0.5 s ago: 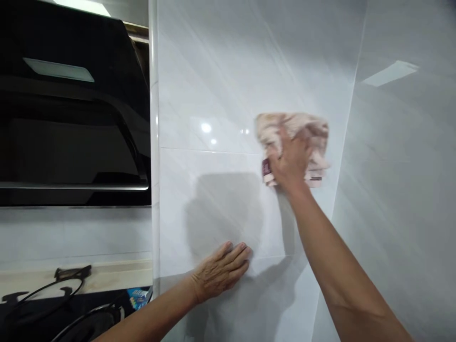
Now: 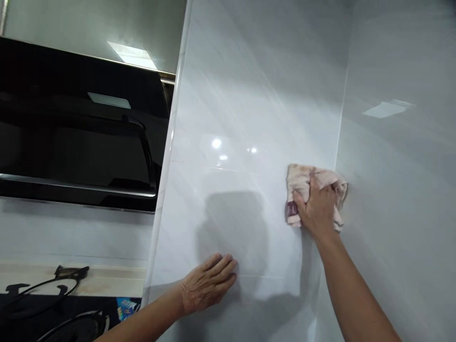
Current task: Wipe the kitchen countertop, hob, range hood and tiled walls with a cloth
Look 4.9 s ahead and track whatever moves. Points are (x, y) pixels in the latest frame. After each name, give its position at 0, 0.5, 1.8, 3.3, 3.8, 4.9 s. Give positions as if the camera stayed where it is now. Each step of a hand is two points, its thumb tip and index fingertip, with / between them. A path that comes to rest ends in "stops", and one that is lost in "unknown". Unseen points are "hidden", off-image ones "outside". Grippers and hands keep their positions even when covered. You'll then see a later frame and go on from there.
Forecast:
pale pink cloth with maroon band: (315, 193) (330, 121) (312, 156) (292, 170) (200, 227) (296, 221)
left hand: (227, 291)/(235, 278) (226, 291)/(234, 278) (229, 295)/(237, 282) (233, 299)/(241, 282) outside/(245, 333) outside
right hand: (295, 193)/(310, 176) (308, 126)/(317, 108) (293, 135)/(309, 120) (258, 162)/(279, 147) (175, 242)/(163, 219) (280, 226)/(299, 207)

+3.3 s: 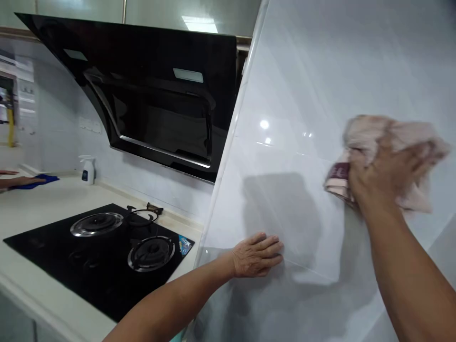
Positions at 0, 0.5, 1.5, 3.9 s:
pale pink cloth with maroon band: (387, 160) (250, 200) (367, 223) hidden
left hand: (269, 268)/(279, 258) (269, 318)/(276, 298) outside outside
right hand: (331, 143)/(373, 126) (227, 206)/(220, 185) (341, 222)/(377, 208) unknown

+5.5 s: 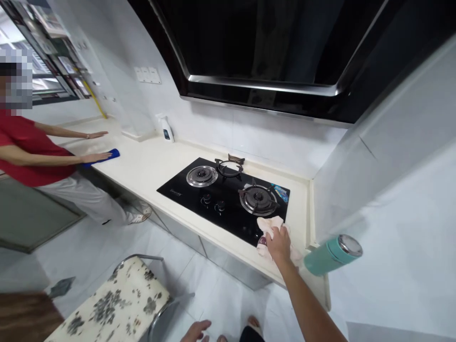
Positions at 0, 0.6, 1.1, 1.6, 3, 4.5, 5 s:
pale pink cloth with maroon band: (271, 235) (287, 216) (275, 181) (252, 180) (269, 185) (295, 187) (294, 198)
right hand: (268, 232)/(271, 229) (288, 209)/(289, 208) (274, 177)/(273, 176) (248, 182)/(248, 180) (265, 185)/(264, 183) (289, 183)/(295, 182) (292, 193)/(299, 191)

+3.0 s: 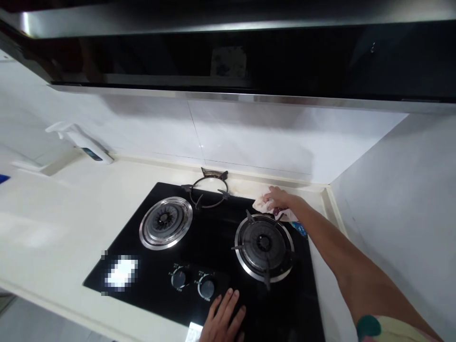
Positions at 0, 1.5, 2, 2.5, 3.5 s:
pale pink cloth with maroon band: (274, 207) (307, 201) (313, 223) (322, 277) outside
left hand: (247, 332)/(244, 309) (246, 328)/(243, 307) (237, 319)/(245, 304) (239, 315)/(245, 298) (242, 316)/(246, 297)
right hand: (268, 209)/(265, 205) (298, 197)/(305, 192) (310, 216)/(316, 208) (321, 272)/(326, 264) outside

